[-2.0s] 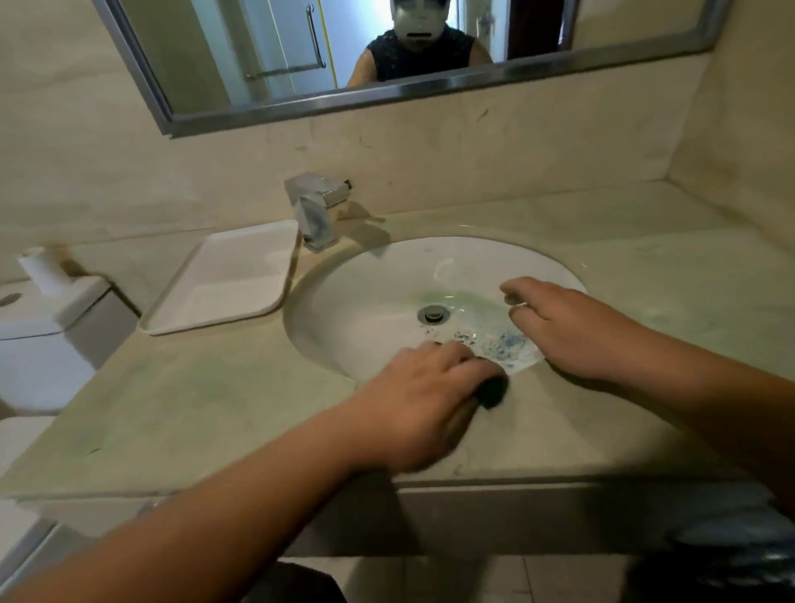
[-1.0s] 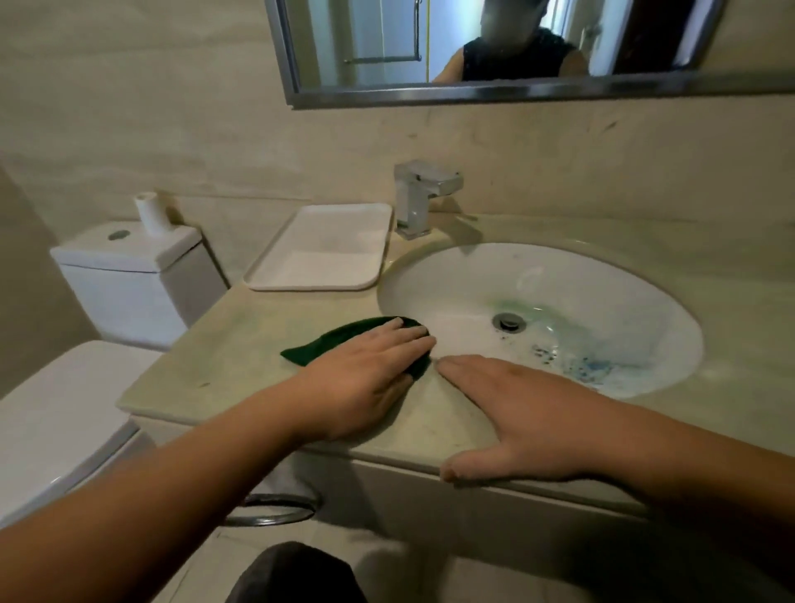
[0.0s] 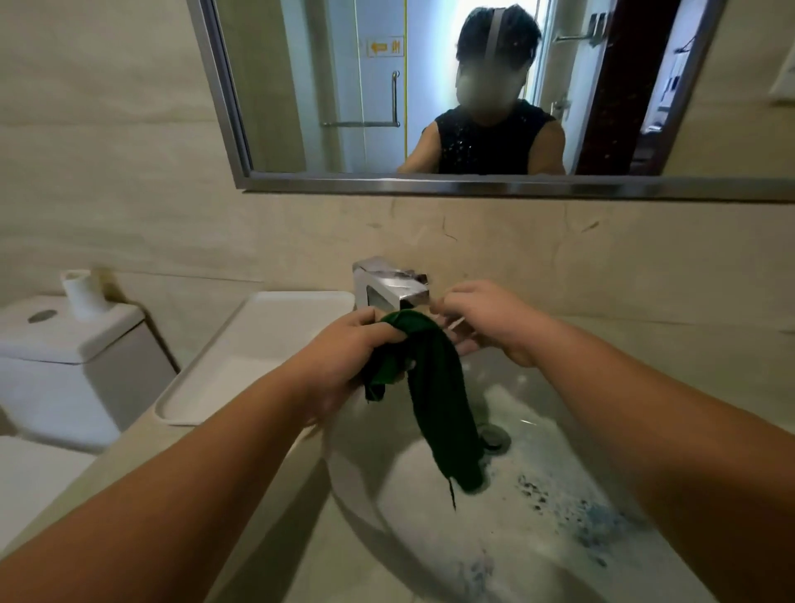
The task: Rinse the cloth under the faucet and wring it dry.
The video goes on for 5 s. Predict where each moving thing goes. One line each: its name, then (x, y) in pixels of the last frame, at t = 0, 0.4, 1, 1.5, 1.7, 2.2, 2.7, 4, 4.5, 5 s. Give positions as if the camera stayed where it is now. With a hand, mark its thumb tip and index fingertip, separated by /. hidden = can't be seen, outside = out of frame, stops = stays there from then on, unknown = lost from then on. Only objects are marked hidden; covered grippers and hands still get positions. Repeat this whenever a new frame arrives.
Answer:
dark green cloth: (435, 385) (403, 381) (440, 387) (467, 383) (449, 374) (429, 389) (434, 383) (425, 379) (452, 371) (435, 394)
left hand: (402, 338)/(402, 335) (406, 341)/(398, 331) (428, 358)/(428, 337) (433, 348)/(427, 343) (423, 341)/(429, 329) (404, 335)/(418, 327) (413, 340)/(411, 333) (392, 331)/(389, 327) (403, 322)/(403, 320) (417, 322)/(432, 322)
right hand: (439, 310)/(434, 317) (419, 271)/(439, 292) (422, 333)/(422, 328) (449, 324)/(452, 328) (450, 330)/(447, 314) (425, 340)/(429, 338) (428, 320)/(430, 319) (494, 316)/(481, 311) (553, 320)/(550, 310) (441, 351)/(418, 319)

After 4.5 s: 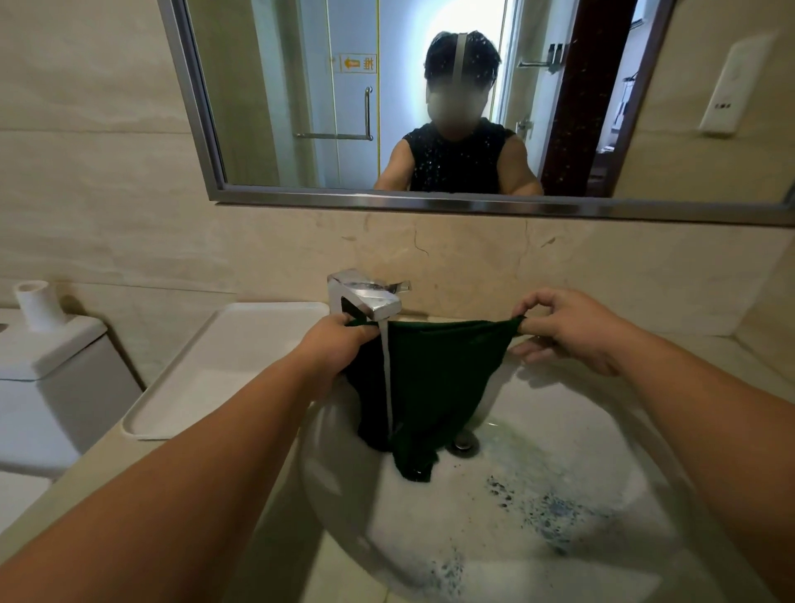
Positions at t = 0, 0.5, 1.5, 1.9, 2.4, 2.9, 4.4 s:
dark green cloth: (425, 379) (408, 401) (416, 382) (402, 388) (367, 404) (358, 408) (388, 414)
left hand: (377, 333)/(378, 331) (391, 332)/(405, 332) (368, 345)/(379, 349) (361, 334)/(376, 341) (375, 363)/(365, 346) (345, 369)/(353, 348) (367, 346)/(389, 346)
right hand: (517, 330)/(514, 320) (414, 360)/(392, 330) (416, 310)/(413, 329) (420, 327)/(422, 341) (399, 347)/(388, 348) (380, 361)/(367, 339) (377, 361)/(381, 351)

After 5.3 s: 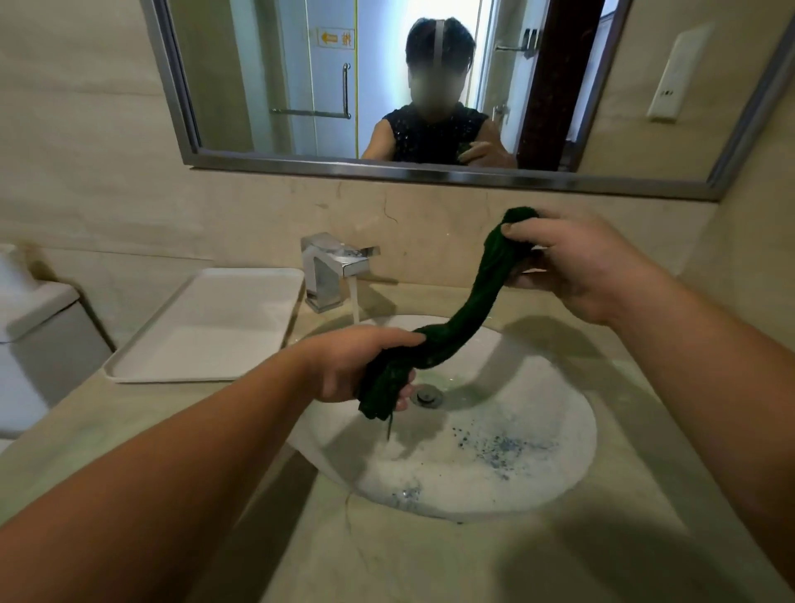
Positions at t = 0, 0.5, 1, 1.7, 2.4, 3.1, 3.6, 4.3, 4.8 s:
dark green cloth: (457, 328) (411, 379) (430, 371) (378, 373) (439, 363) (424, 382) (471, 389) (355, 347) (340, 360)
left hand: (422, 348)/(421, 363) (431, 358)/(444, 358) (411, 397)/(420, 372) (418, 389)/(423, 393) (436, 380)/(433, 369) (485, 392)/(470, 374) (468, 388)/(464, 373) (345, 339)/(348, 331) (344, 339)/(351, 324)
right hand: (502, 234)/(496, 232) (433, 319)/(418, 294) (437, 395)/(448, 395) (445, 388)/(412, 315) (444, 391)/(430, 351) (499, 341)/(495, 338) (478, 416)/(497, 409) (384, 348)/(383, 319) (358, 314)/(359, 314)

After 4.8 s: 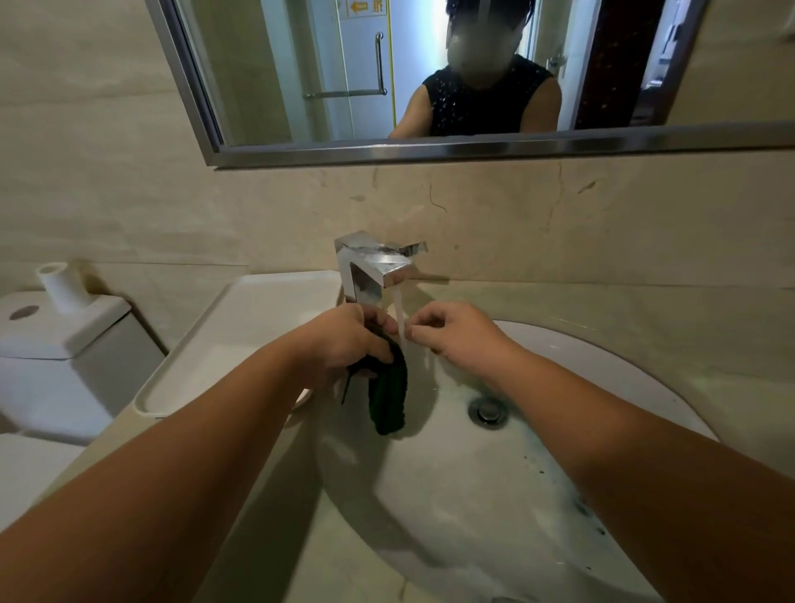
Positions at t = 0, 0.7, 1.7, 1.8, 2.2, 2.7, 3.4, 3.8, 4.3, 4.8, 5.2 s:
dark green cloth: (386, 383) (420, 353) (404, 385) (396, 379) (424, 349) (435, 366) (411, 363) (396, 362) (425, 336) (406, 368) (402, 361)
left hand: (389, 359)/(398, 339) (408, 329)/(409, 327) (384, 306)/(397, 319) (374, 303)/(390, 312) (320, 289)/(337, 302) (347, 295)/(360, 306) (388, 303)/(401, 301) (373, 297)/(388, 295) (392, 301)/(383, 289) (384, 307)/(389, 304) (379, 297)/(390, 293)
right hand: (405, 328)/(406, 327) (427, 275)/(431, 300) (389, 315)/(389, 318) (399, 322)/(400, 307) (499, 290)/(493, 269) (459, 295)/(458, 282) (418, 320)/(417, 303) (424, 347)/(419, 336) (444, 255)/(459, 236) (421, 298)/(425, 283) (425, 294)/(421, 285)

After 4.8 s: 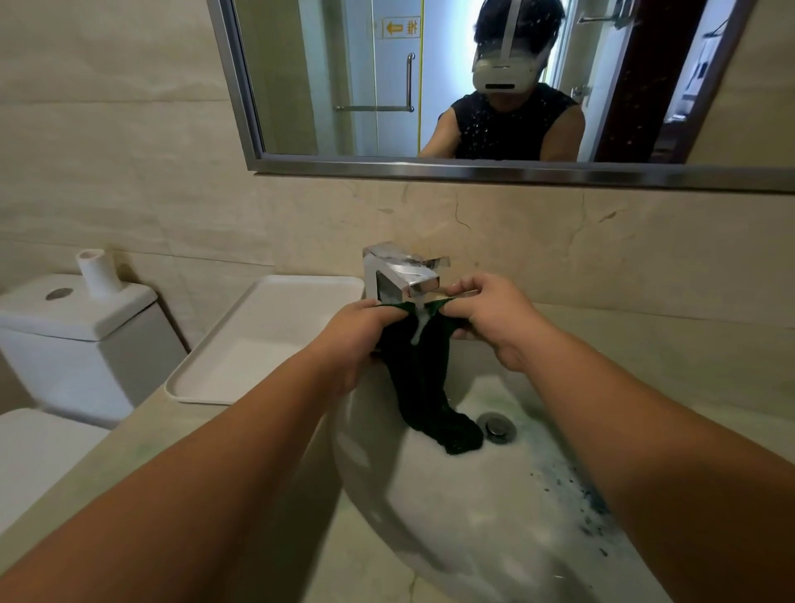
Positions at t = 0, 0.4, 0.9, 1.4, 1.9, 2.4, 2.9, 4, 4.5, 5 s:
dark green cloth: (422, 375) (418, 369) (423, 372) (432, 376) (531, 365) (692, 364) (643, 385) (631, 370) (579, 389) (629, 393)
left hand: (405, 316)/(410, 313) (401, 306)/(412, 303) (412, 314)/(425, 300) (430, 323)/(440, 317) (545, 299)/(544, 282) (651, 501)/(624, 472) (602, 298)/(668, 388) (603, 380)/(594, 375) (661, 430)/(634, 409) (607, 392)/(606, 372)
right hand: (442, 310)/(446, 296) (445, 307)/(441, 297) (443, 289)/(432, 269) (448, 295)/(435, 288) (547, 289)/(527, 285) outside/(788, 160) (665, 343)/(639, 325) (676, 374)/(666, 355) (640, 350)/(601, 294) (645, 433)/(662, 429)

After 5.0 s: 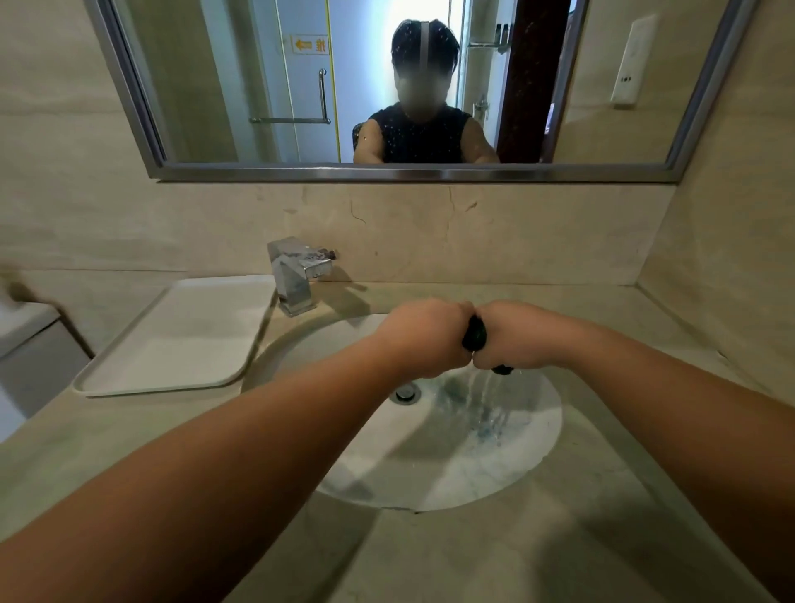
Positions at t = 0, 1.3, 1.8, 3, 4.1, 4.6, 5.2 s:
dark green cloth: (475, 333) (439, 326) (443, 339) hidden (396, 346) (365, 338) (378, 346)
left hand: (461, 336)/(461, 321) (430, 336)/(418, 347) (432, 343)/(433, 336) (413, 349)/(407, 347) (377, 353)/(383, 323) (345, 324)/(346, 315) (365, 306)/(371, 300)
right hand: (486, 361)/(493, 354) (461, 329)/(461, 338) (444, 375)/(444, 363) (445, 321)/(449, 332) (406, 370)/(400, 335) (375, 314)/(367, 323) (383, 247)/(376, 265)

